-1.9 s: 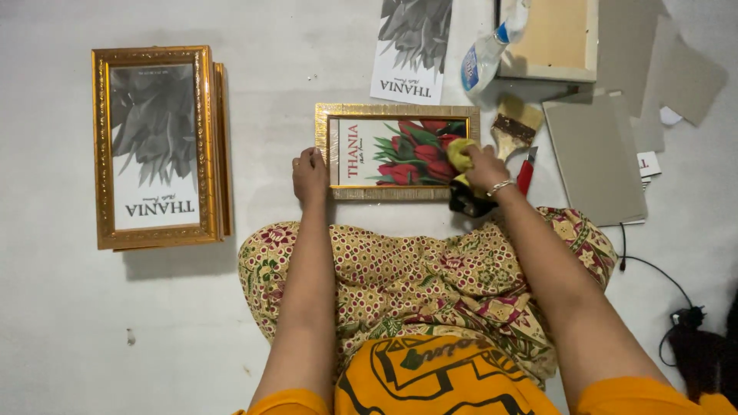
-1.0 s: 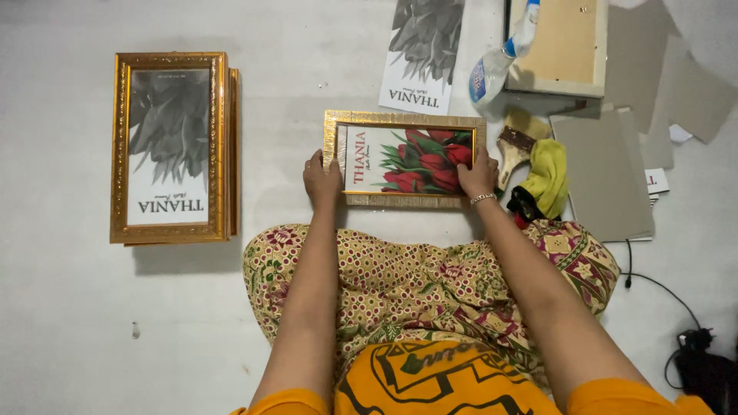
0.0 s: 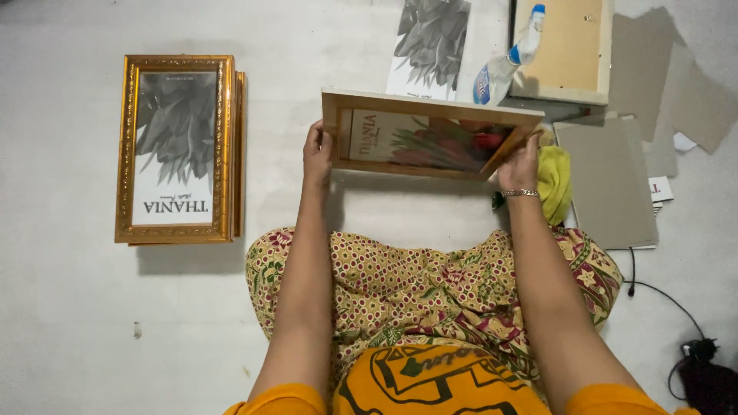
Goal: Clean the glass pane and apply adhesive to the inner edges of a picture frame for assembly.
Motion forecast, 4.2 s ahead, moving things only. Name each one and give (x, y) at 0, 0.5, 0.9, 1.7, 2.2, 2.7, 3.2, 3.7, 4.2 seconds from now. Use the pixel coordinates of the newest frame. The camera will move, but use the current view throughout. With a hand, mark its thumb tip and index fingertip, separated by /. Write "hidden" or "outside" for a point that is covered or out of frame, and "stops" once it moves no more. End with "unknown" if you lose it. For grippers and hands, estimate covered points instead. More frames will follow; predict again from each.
gold picture frame with red tulip print: (424, 136) (422, 150) (416, 177) (407, 166) stops
wide wooden paintbrush: (540, 134) (540, 134) (540, 134) (540, 134) (517, 153) (541, 147) (523, 152) (479, 140) (440, 154)
left hand: (326, 129)/(331, 118) (302, 140)/(316, 145) (318, 154)/(321, 155) (331, 173)/(326, 155) (341, 175)/(318, 152) (341, 170)/(323, 151) (346, 170)/(320, 149) (340, 166)/(314, 148) (340, 164)/(313, 146)
right hand: (541, 129)/(516, 116) (528, 147)/(514, 145) (504, 173)/(501, 177) (480, 176)/(485, 164) (496, 183)/(522, 172) (559, 143)/(583, 135) (502, 153)/(509, 146) (484, 160)/(483, 145) (469, 181)/(467, 168)

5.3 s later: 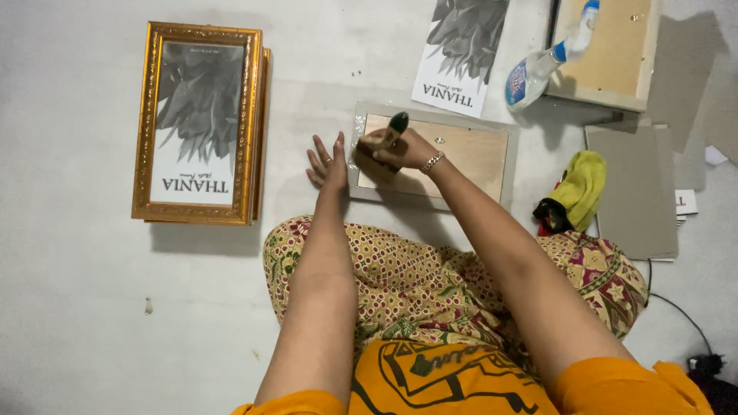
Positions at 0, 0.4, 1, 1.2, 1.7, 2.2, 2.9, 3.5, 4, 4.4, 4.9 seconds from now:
wide wooden paintbrush: (378, 148) (388, 131) (410, 117) (477, 127) (497, 179) (449, 180) (420, 159) (401, 148) (387, 161) (389, 96) (495, 133)
left hand: (338, 145)/(332, 134) (345, 144)/(339, 134) (370, 155)/(340, 134) (370, 155)/(340, 134) (371, 154)/(340, 133) (372, 155)/(341, 133) (356, 144)/(340, 135) (349, 141)/(340, 134) stops
right hand: (374, 159)/(370, 139) (379, 139)/(382, 131) (417, 128)/(407, 112) (482, 140)/(473, 123) (496, 188)/(489, 172) (452, 191)/(440, 175) (418, 174)/(409, 156) (398, 161)/(392, 141) (383, 181)/(377, 163) (380, 101)/(384, 72) (480, 134)/(494, 119)

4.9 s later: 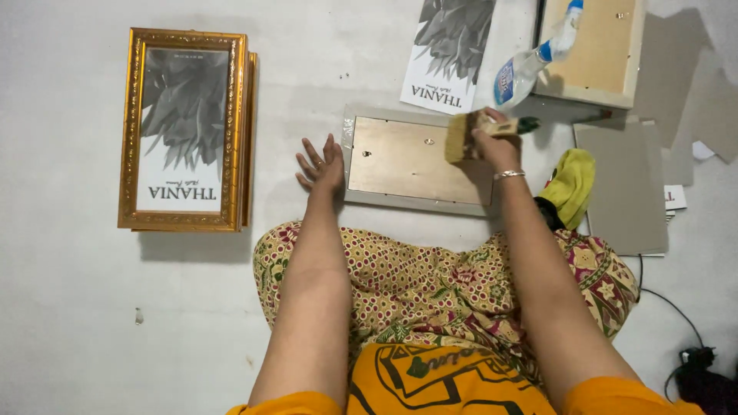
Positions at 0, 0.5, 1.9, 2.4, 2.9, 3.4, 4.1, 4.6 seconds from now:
wide wooden paintbrush: (482, 133) (388, 143) (458, 177) (389, 186) (518, 173) (539, 144) (430, 133) (395, 145)
right hand: (466, 134)/(480, 118) (371, 145)/(382, 118) (442, 178)/(453, 153) (381, 190)/(385, 160) (505, 174)/(517, 171) (516, 143)/(541, 150) (437, 126)/(432, 129) (383, 148)/(397, 137)

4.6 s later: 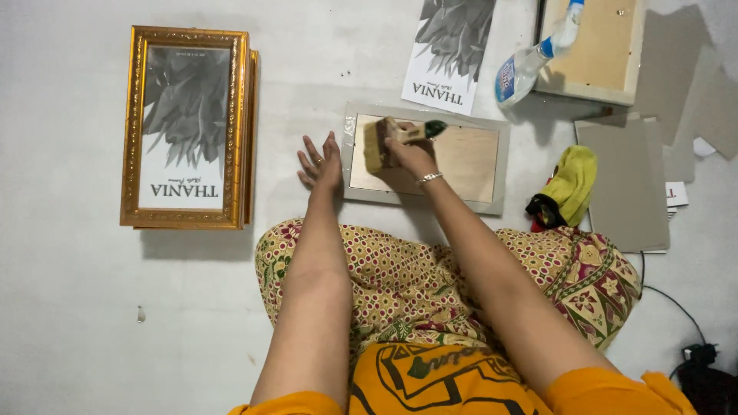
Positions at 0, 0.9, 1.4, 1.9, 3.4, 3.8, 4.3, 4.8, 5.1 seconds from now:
yellow and black cloth: (565, 187) (565, 187) (565, 187) (565, 187) (585, 148) (571, 149) stops
wide wooden paintbrush: (394, 141) (367, 162) (452, 181) (553, 157) (572, 165) stops
red utility knife: (536, 225) (536, 225) (536, 225) (536, 225) (536, 225) (549, 211) (574, 210) (532, 172) (530, 175)
left hand: (332, 140)/(328, 134) (328, 139)/(325, 132) (330, 140)/(327, 133) (333, 139)/(327, 132) (344, 146)/(328, 136) (345, 147)/(328, 137) stops
right hand: (382, 143)/(396, 133) (355, 165)/(365, 147) (435, 180)/(447, 168) (540, 168)/(532, 151) (577, 163)/(591, 149) (536, 214)/(555, 215) (564, 202)/(563, 209) (547, 140)/(521, 162) (539, 148)/(523, 161)

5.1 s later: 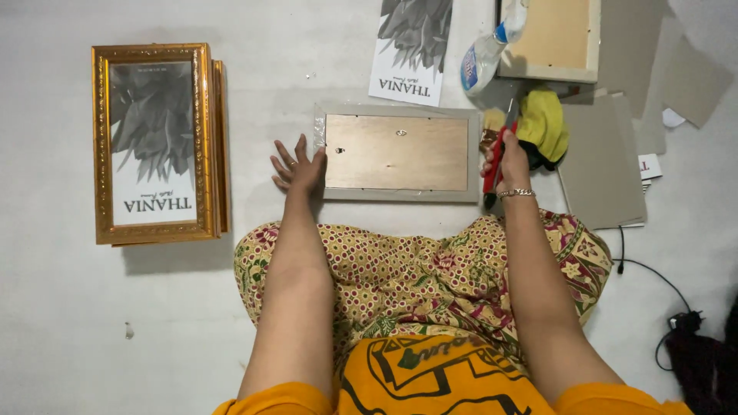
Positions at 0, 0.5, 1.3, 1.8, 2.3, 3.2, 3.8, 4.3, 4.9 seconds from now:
red utility knife: (496, 158) (490, 155) (493, 169) (485, 164) (496, 147) (488, 146) stops
left hand: (322, 147)/(301, 137) (323, 148)/(302, 137) (328, 169)/(320, 151) (340, 163)/(334, 146) (332, 148)/(324, 148) (330, 147)/(328, 146) (350, 155)/(338, 143) (376, 191)/(375, 187) (372, 185)/(370, 186)
right hand: (506, 131)/(493, 145) (490, 146)/(491, 143) (489, 172)/(490, 158) (474, 168)/(484, 155) (486, 159)/(493, 152) (478, 160)/(484, 157) stops

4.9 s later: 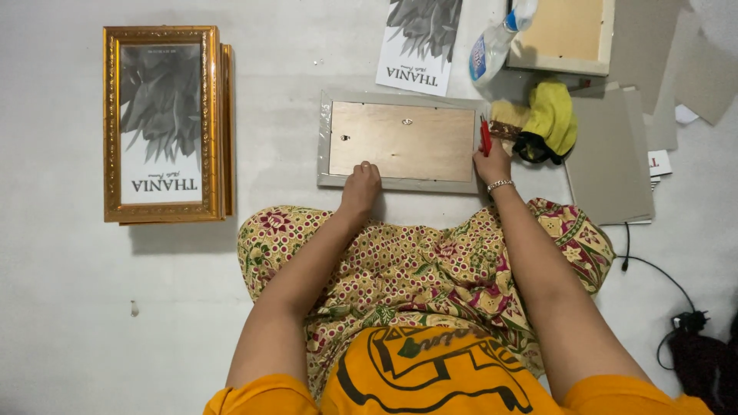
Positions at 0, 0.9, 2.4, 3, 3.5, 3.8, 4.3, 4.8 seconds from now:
red utility knife: (485, 136) (462, 125) (476, 130) (488, 146) (482, 159) (480, 165) (481, 164) (490, 181)
left hand: (370, 173)/(368, 174) (354, 102)/(354, 98) (384, 134)/(373, 109) (378, 168)/(360, 142) (357, 159)/(327, 136) stops
right hand: (477, 153)/(481, 147) (453, 133)/(458, 138) (469, 139)/(476, 122) (480, 157)/(490, 146) (472, 171)/(484, 169) (474, 175)/(487, 174) (479, 174)/(485, 179) (488, 166)/(485, 174)

